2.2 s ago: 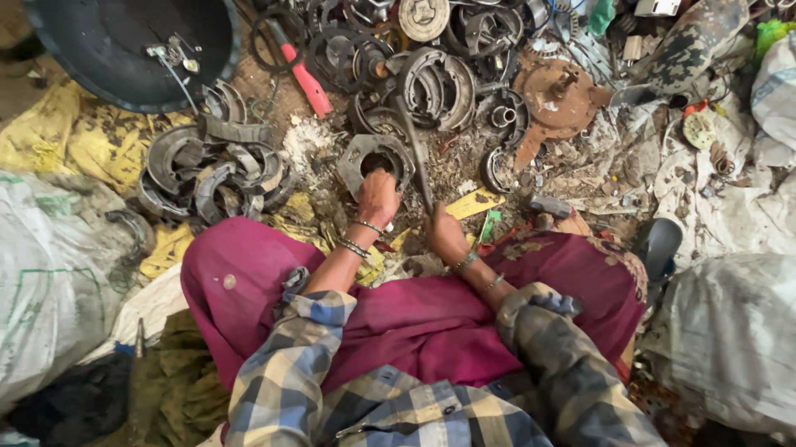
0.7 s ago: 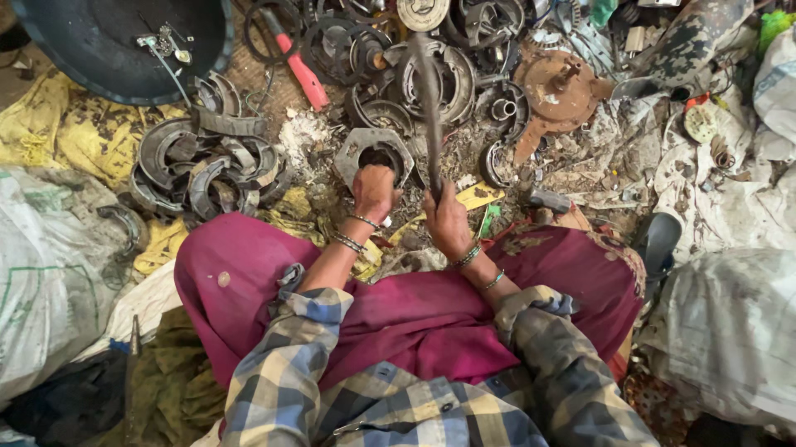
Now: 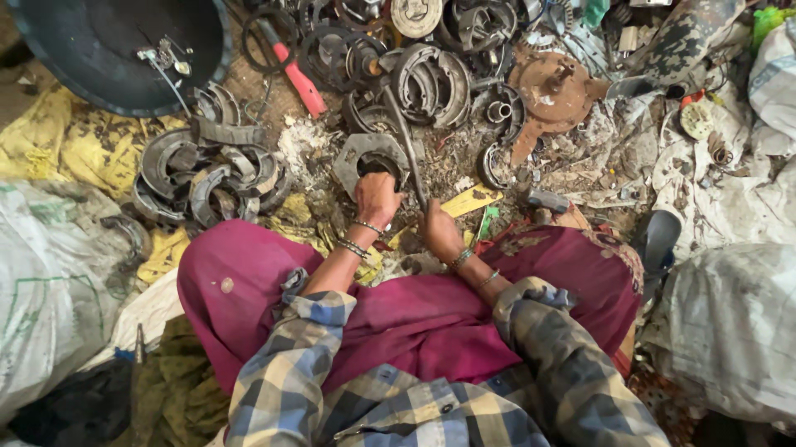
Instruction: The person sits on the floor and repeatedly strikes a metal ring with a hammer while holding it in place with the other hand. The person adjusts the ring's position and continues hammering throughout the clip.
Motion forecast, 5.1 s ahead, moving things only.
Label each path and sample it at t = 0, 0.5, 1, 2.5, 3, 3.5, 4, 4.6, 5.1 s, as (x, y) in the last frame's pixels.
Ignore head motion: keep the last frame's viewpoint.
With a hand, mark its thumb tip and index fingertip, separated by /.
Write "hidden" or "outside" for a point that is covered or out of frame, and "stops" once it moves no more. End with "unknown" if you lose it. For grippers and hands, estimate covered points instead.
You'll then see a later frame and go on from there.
metal-handled hammer: (407, 143) (402, 126) (424, 119) (415, 121) (429, 113) (435, 114) (437, 114) (398, 132) (418, 115)
left hand: (403, 197)/(388, 193) (389, 194)/(383, 193) (384, 184)/(384, 189) stops
right hand: (418, 208)/(429, 204) (421, 207)/(433, 203) (422, 202)/(431, 194) (423, 199)/(434, 196) (428, 195)/(438, 195) (431, 194)/(440, 191) (429, 192)/(439, 188) (421, 198)/(433, 194) (427, 192)/(437, 190)

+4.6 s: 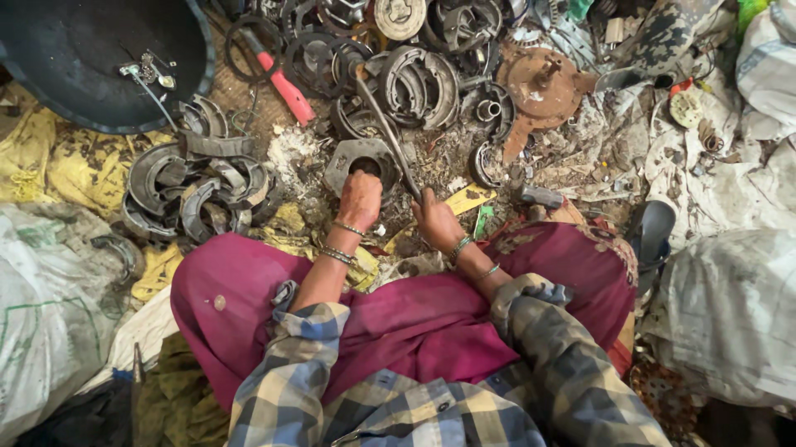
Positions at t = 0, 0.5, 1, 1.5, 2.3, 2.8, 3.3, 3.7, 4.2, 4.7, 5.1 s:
metal-handled hammer: (388, 134) (408, 117) (434, 102) (395, 128) (408, 123) (396, 127) (422, 129) (402, 120) (413, 122) (429, 127) (392, 123)
curved metal ring piece: (378, 168) (377, 165) (376, 165) (369, 166) (344, 155) (345, 151) (347, 150) stops
left hand: (375, 188)/(374, 190) (375, 186)/(373, 189) (369, 184)/(367, 185) (361, 190)/(355, 172) (346, 160)/(347, 156) (349, 164)/(347, 161) (354, 161)/(351, 163) (355, 151)/(354, 153) (356, 146)/(357, 155) (355, 166)/(352, 166) (358, 159)/(358, 152)

